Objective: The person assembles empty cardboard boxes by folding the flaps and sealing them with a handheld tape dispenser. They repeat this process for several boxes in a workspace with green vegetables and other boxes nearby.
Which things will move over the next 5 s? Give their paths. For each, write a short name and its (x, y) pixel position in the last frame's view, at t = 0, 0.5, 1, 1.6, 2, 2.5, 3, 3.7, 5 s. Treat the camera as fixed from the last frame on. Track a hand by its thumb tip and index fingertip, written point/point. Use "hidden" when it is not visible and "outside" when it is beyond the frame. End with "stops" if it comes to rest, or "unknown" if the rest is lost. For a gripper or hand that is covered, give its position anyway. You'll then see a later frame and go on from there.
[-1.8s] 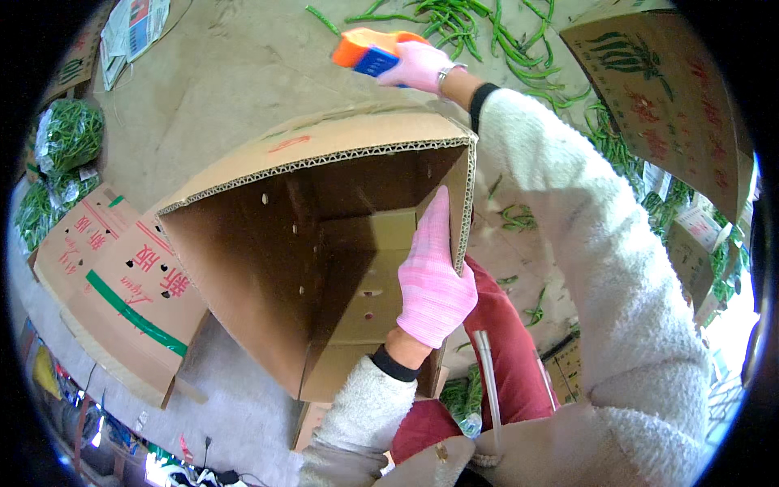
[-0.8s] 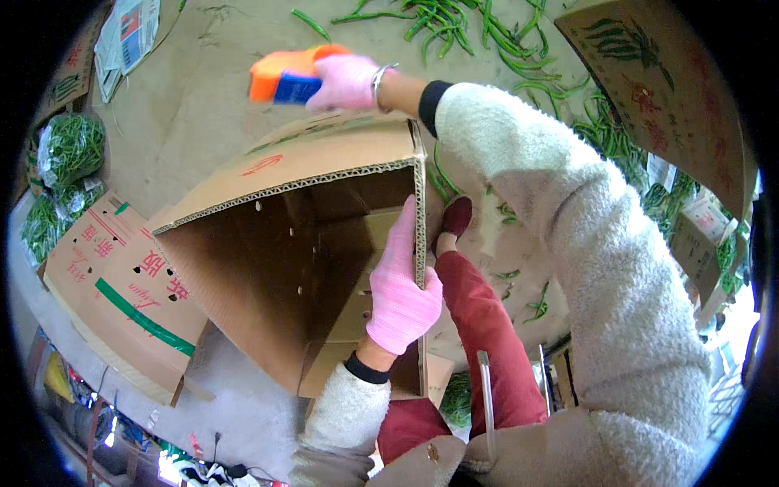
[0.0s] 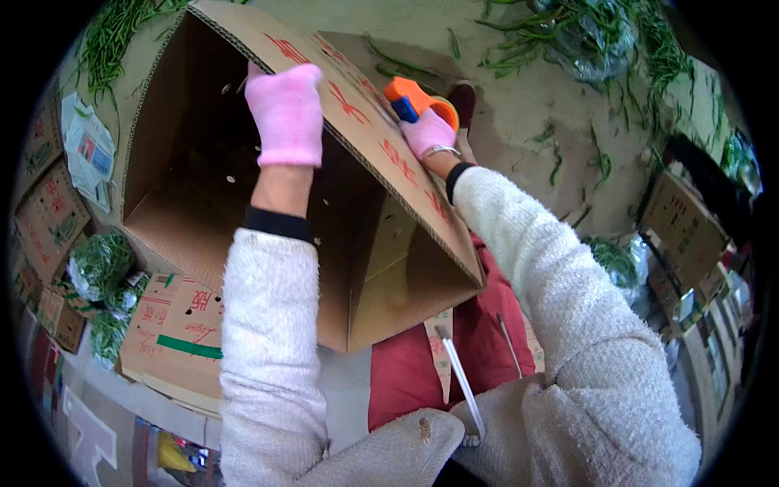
printed cardboard box: (310, 189) (299, 187) (304, 190) (312, 177) (297, 162) (392, 40) hidden (561, 463) (561, 463)
orange and blue tape dispenser: (414, 102) (457, 192) (476, 184) (499, 174) (549, 246) (599, 333) (579, 359) (456, 420) (340, 413)
left hand: (314, 67)/(293, 46) (275, 47)/(282, 42) (285, 279)/(306, 273) (209, 243)/(232, 230) (253, 259)/(252, 252) (256, 143)/(253, 133) unknown
right hand: (404, 122)/(420, 123) (443, 199)/(441, 208) (376, 244)/(386, 246) (471, 198)/(477, 203) (531, 245)/(531, 244) (585, 326)/(582, 326) (566, 351)/(561, 351) (448, 403)/(441, 396) (325, 391)/(324, 384)

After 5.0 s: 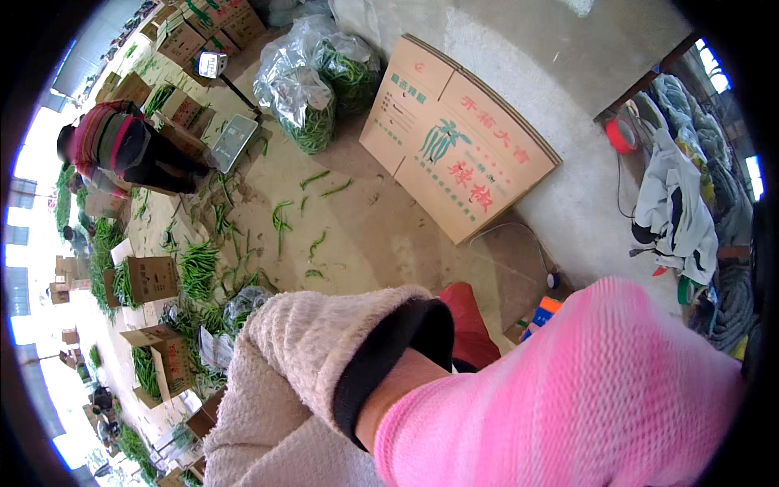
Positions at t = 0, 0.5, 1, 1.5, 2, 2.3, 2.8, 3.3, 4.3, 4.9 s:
orange and blue tape dispenser: (543, 315) (567, 269) (636, 144) (625, 122) (633, 118) stops
printed cardboard box: (453, 140) (453, 140) (453, 140) (453, 140) (455, 135) (448, 135) (431, 141) (449, 229) (373, 268) (370, 275)
right hand: (533, 327)/(532, 325) (547, 275)/(548, 277) (625, 156)/(638, 153) (623, 135)/(632, 124) (505, 153)/(514, 137) (501, 147)/(510, 140) (458, 146)/(465, 144) (512, 136)/(503, 150) (373, 269)/(375, 262) (360, 287)/(363, 266)

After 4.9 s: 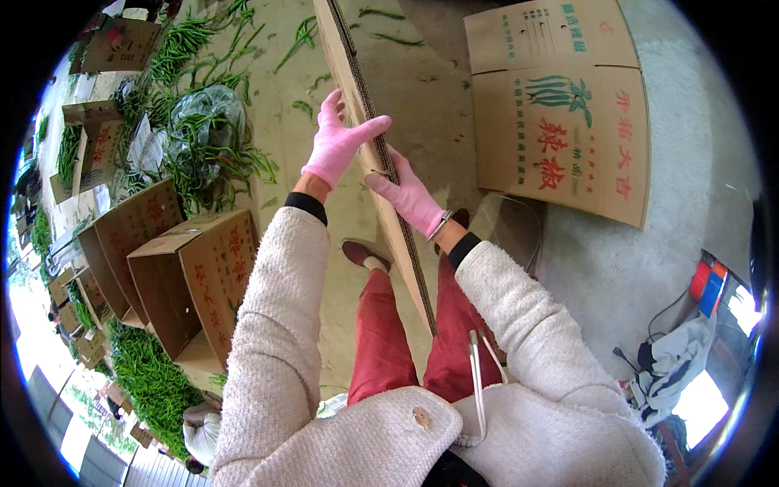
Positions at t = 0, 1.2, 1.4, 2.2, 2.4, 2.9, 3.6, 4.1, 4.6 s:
printed cardboard box: (375, 158) (377, 175) (381, 175) (361, 145) (361, 154) (358, 153) (336, 157) (368, 137) (371, 132)
left hand: (384, 122)/(336, 94) (273, 281)/(239, 256) (406, 335)/(403, 294) (408, 201)/(400, 179) (400, 196)/(388, 165) (353, 130)/(347, 101) (255, 161)/(232, 133) (386, 135)/(359, 104) (374, 54)/(375, 38)
right hand: (368, 178)/(383, 146) (484, 122)/(498, 126) (477, 122)/(490, 127) (385, 22)/outside (343, 48)/(333, 29) (406, 115)/(408, 84) (369, 151)/(390, 122) (387, 149)/(404, 123) (374, 149)/(391, 125)

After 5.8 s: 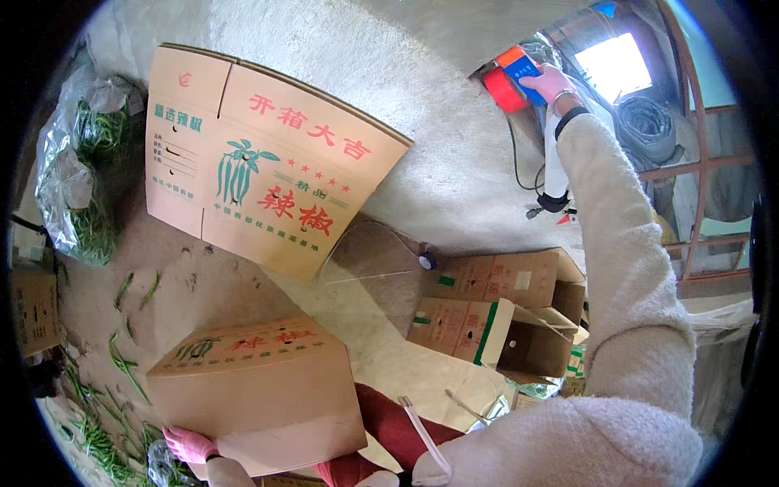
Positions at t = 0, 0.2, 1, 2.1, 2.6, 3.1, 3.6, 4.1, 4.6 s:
orange and blue tape dispenser: (521, 73) (531, 67) (220, 469) (229, 467) (227, 467) (214, 462) (227, 449) (217, 452) (214, 474)
printed cardboard box: (258, 392) (257, 394) (261, 395) (247, 404) (247, 404) (247, 404) (239, 400) (242, 395) (232, 423)
left hand: (171, 427)/(162, 428) (172, 428)/(163, 429) (185, 414)/(173, 414) (212, 449)/(230, 437) (231, 447)/(218, 430) (138, 420)/(127, 409) (194, 395)/(166, 384) (179, 382)/(182, 362) (169, 413)/(158, 399)
right hand: (518, 79)/(530, 74) (527, 78)/(546, 72) (271, 451)/(255, 433) (282, 452)/(262, 428) (280, 455)/(261, 430) (264, 461)/(261, 440) (266, 459)/(264, 436) (264, 457)/(258, 436) (264, 455)/(265, 446)

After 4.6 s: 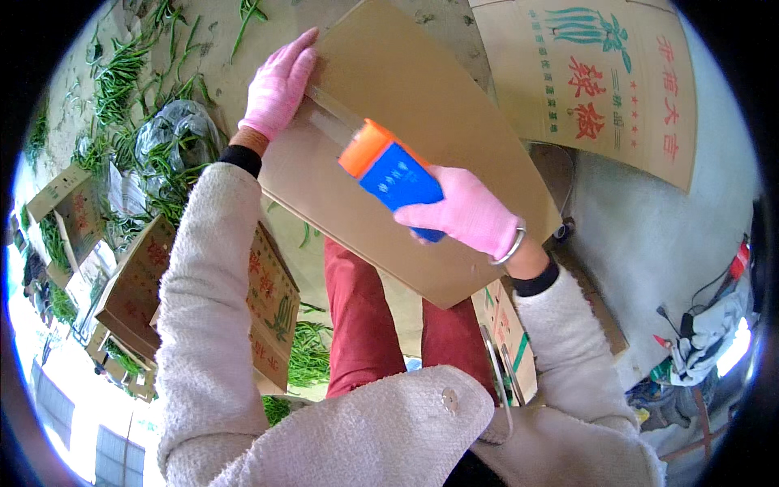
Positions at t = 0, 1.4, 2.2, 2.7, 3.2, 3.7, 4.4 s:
orange and blue tape dispenser: (389, 174) (487, 269) (487, 253) (488, 261) (544, 286) (511, 283) (353, 306)
printed cardboard box: (402, 146) (423, 193) (456, 223) (409, 181) (387, 161) (347, 191) (296, 262)
left hand: (310, 56)/(311, 34) (496, 210)/(521, 174) (498, 239)/(527, 207) (476, 263)/(496, 248) (458, 245)/(450, 216) (412, 314)/(398, 297) (301, 294)/(308, 287)
right hand: (404, 220)/(411, 211) (486, 296)/(490, 289) (478, 268)/(485, 270) (475, 269)/(472, 273) (531, 306)/(545, 300) (500, 309)/(525, 292) (379, 342)/(377, 303)

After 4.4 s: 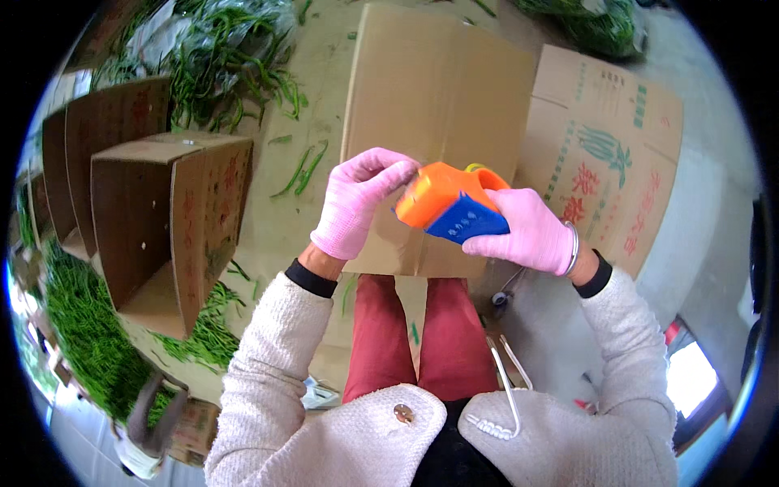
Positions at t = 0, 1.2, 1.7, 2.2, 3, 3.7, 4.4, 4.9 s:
orange and blue tape dispenser: (450, 205) (426, 147) (558, 174) (471, 156) (566, 189) (541, 174) (445, 149) (487, 41)
printed cardboard box: (432, 134) (428, 151) (427, 145) (385, 138) (453, 119) (439, 138) stops
left hand: (404, 168)/(410, 168) (334, 78)/(292, 67) (405, 66)/(408, 28) (354, 50)/(325, 20) (293, 160)/(308, 140) (463, 167)/(461, 113) (403, 110)/(410, 118) (339, 58)/(340, 61)
right hand: (467, 248)/(472, 213) (444, 164)/(460, 168) (570, 191)/(571, 192) (463, 160)/(462, 162) (546, 224)/(536, 211) (534, 201)/(552, 181) (476, 190)/(464, 168) (511, 43)/(516, 72)

